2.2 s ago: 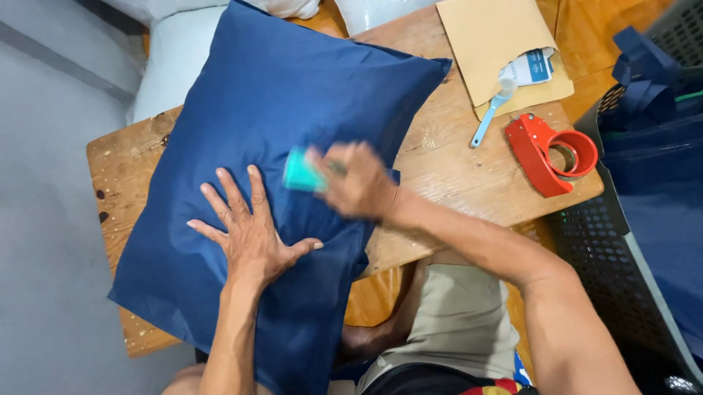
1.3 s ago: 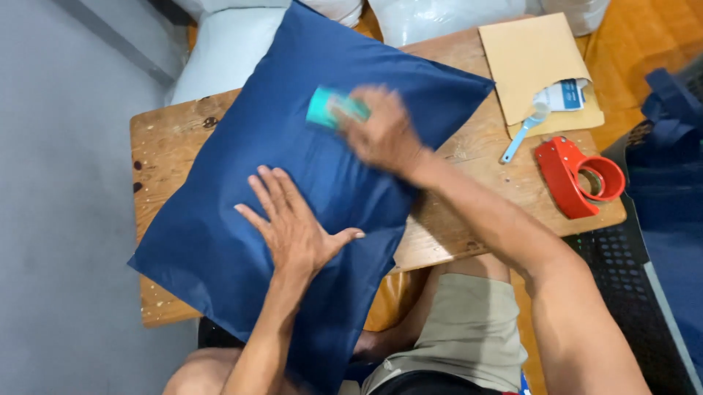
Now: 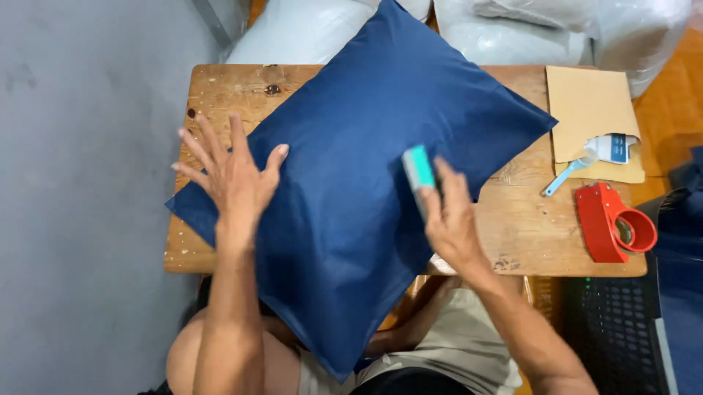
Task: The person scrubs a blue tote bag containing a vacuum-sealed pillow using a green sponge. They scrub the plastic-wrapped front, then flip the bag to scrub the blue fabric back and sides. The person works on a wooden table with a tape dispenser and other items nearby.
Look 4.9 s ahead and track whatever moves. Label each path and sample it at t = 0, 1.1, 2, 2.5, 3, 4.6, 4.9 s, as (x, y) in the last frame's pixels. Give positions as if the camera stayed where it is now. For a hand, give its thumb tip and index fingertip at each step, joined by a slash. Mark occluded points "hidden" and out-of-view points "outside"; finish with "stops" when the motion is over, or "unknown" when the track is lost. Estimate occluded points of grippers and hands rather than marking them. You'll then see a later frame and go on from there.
stuffed blue fabric bag: (362, 184) (394, 147) (370, 146) (359, 159) (367, 146) hidden (396, 130)
green sponge: (421, 174) (411, 134) (346, 219) (457, 82) (312, 216) (412, 91) (345, 253)
left hand: (285, 144)/(244, 122) (243, 177)/(232, 154) (302, 232)/(301, 235) (330, 258)/(290, 255) (319, 251)/(319, 263) unknown
right hand: (432, 180)/(442, 151) (416, 148)/(426, 119) (349, 234)/(352, 201) (457, 92)/(488, 61) (322, 223)/(322, 194) (401, 116)/(412, 91) (354, 269)/(347, 237)

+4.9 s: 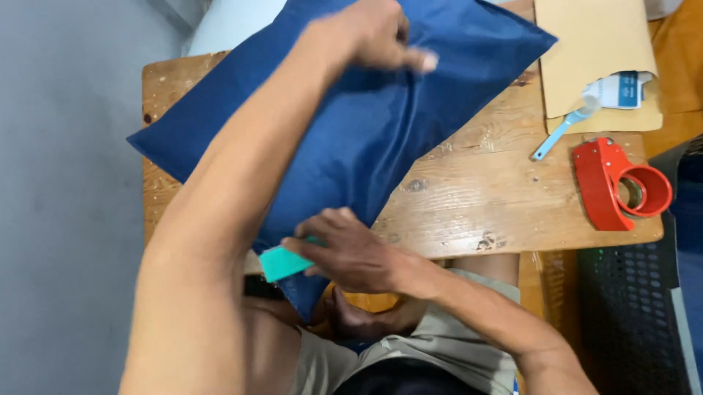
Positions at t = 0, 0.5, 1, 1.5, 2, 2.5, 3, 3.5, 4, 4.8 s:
stuffed blue fabric bag: (346, 110) (349, 102) (351, 101) (341, 102) (344, 109) (347, 119) (332, 123) (323, 118) (312, 134) (316, 150)
green sponge: (288, 259) (327, 206) (403, 143) (443, 164) (329, 278) (421, 137) (270, 338) (241, 221) outside (276, 89)
left hand: (434, 68)/(393, 58) (428, 70)/(428, 12) (438, 87)/(436, 9) (433, 121)/(485, 29) unknown
right hand: (301, 274)/(286, 243) (337, 220)/(340, 191) (403, 160)/(410, 137) (441, 187)/(454, 161) (335, 273)/(325, 259) (424, 161)/(439, 128) (274, 316)/(287, 324) (262, 224)/(237, 215) outside/(297, 382) (303, 111)/(276, 81)

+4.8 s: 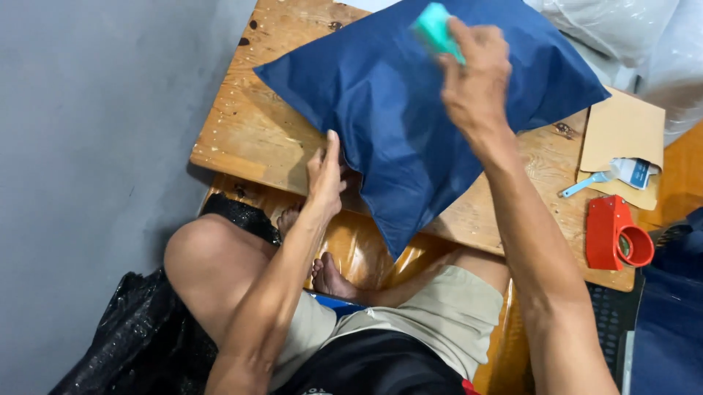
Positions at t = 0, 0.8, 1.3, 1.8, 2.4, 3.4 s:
stuffed blue fabric bag: (434, 99) (442, 96) (430, 96) (425, 96) (419, 95) (420, 103)
green sponge: (439, 33) (248, 71) (324, 152) (301, 112) (350, 231) (362, 231)
left hand: (329, 130)/(339, 141) (271, 89)/(272, 82) (264, 79)/(271, 79) (300, 111)/(301, 117) (305, 99)/(300, 115) (319, 118)/(317, 122)
right hand: (445, 62)/(447, 26) (269, 71)/(247, 55) (336, 154)/(323, 138) (327, 123)/(309, 104) (370, 240)/(355, 214) (371, 228)/(359, 220)

